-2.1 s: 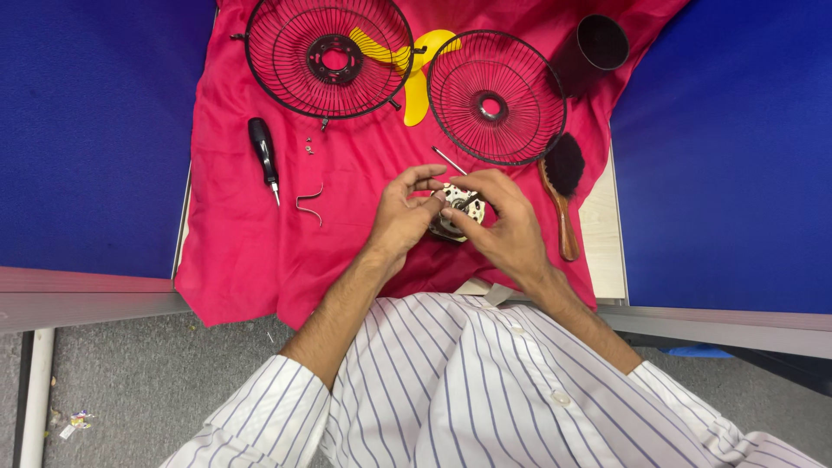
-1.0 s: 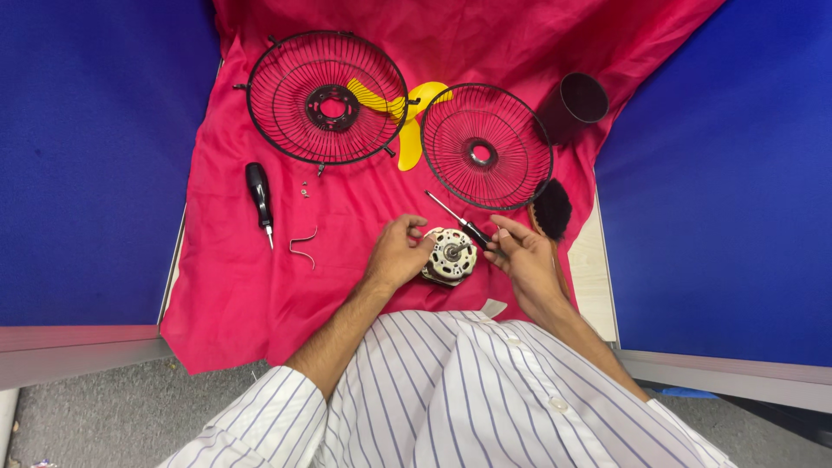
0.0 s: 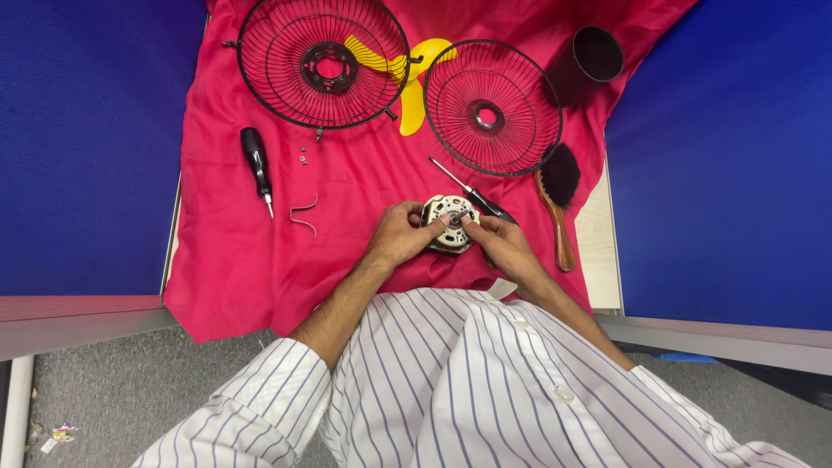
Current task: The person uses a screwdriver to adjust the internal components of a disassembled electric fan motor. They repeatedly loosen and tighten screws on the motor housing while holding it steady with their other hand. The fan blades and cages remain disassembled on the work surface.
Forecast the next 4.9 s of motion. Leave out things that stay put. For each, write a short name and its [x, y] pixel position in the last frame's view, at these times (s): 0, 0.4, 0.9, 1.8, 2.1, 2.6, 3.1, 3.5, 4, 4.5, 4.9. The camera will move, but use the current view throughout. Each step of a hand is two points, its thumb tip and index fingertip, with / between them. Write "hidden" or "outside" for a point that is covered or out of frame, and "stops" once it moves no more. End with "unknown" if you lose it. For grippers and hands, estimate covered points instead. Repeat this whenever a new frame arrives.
round metal fan motor: [449, 224] [434, 208] [420, 204] stops
black wire fan cage with clips: [325, 60] [325, 60] [325, 60] [325, 60] [325, 60] [313, 58] [337, 58] [417, 121] [429, 148] [433, 172] [426, 185]
left hand: [446, 220]/[423, 211] [428, 204]/[405, 193] [407, 188]/[386, 183] [306, 173]/[290, 154] [308, 165]/[296, 153] [294, 138]/[266, 116] [304, 122]/[296, 115] [374, 189]/[356, 173] [385, 197]/[367, 189] [394, 204]/[380, 195] [388, 214]/[381, 206]
right hand: [467, 221]/[462, 233] [453, 209]/[448, 208] [457, 203]/[458, 195] [465, 212]/[463, 201] [474, 202]/[469, 194] [467, 181]/[460, 174] [470, 163]/[464, 155] [484, 178]/[476, 169] [498, 213]/[489, 198] [501, 228]/[491, 216] [491, 235]/[484, 225]

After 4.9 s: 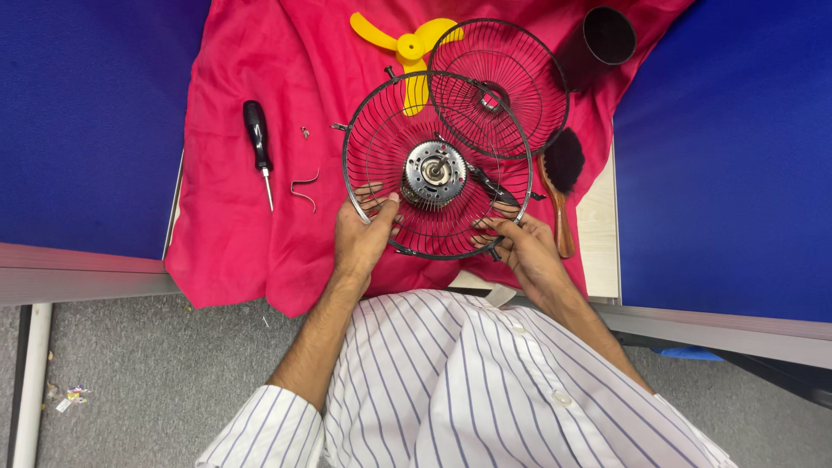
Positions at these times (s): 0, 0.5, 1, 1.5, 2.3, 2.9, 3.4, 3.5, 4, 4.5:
left hand: [395, 196]/[387, 188] [393, 194]/[382, 185] [388, 192]/[383, 187] [382, 190]/[375, 184] [383, 188]/[378, 184] [380, 185]/[371, 180] stops

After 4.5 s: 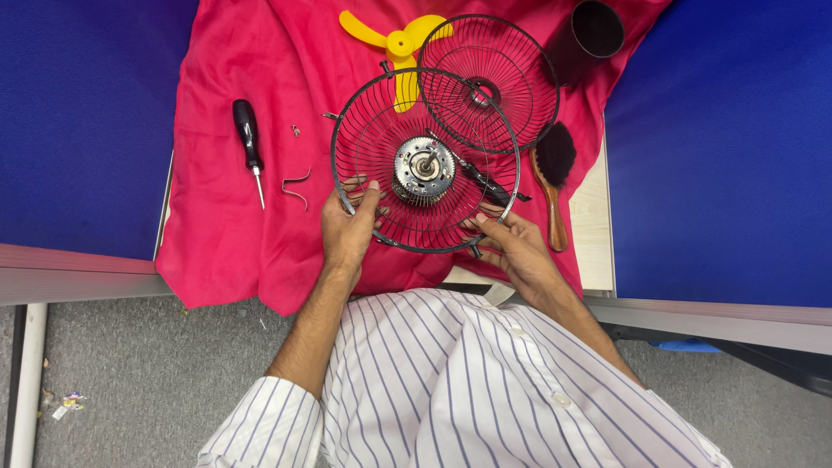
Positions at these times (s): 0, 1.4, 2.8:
small silver screws: [295, 130] [290, 122] [332, 66]
left hand: [375, 184]/[367, 180] [289, 126]/[280, 113] [340, 68]/[336, 64]
right hand: [483, 217]/[475, 208] [503, 197]/[514, 180] [486, 193]/[493, 185]

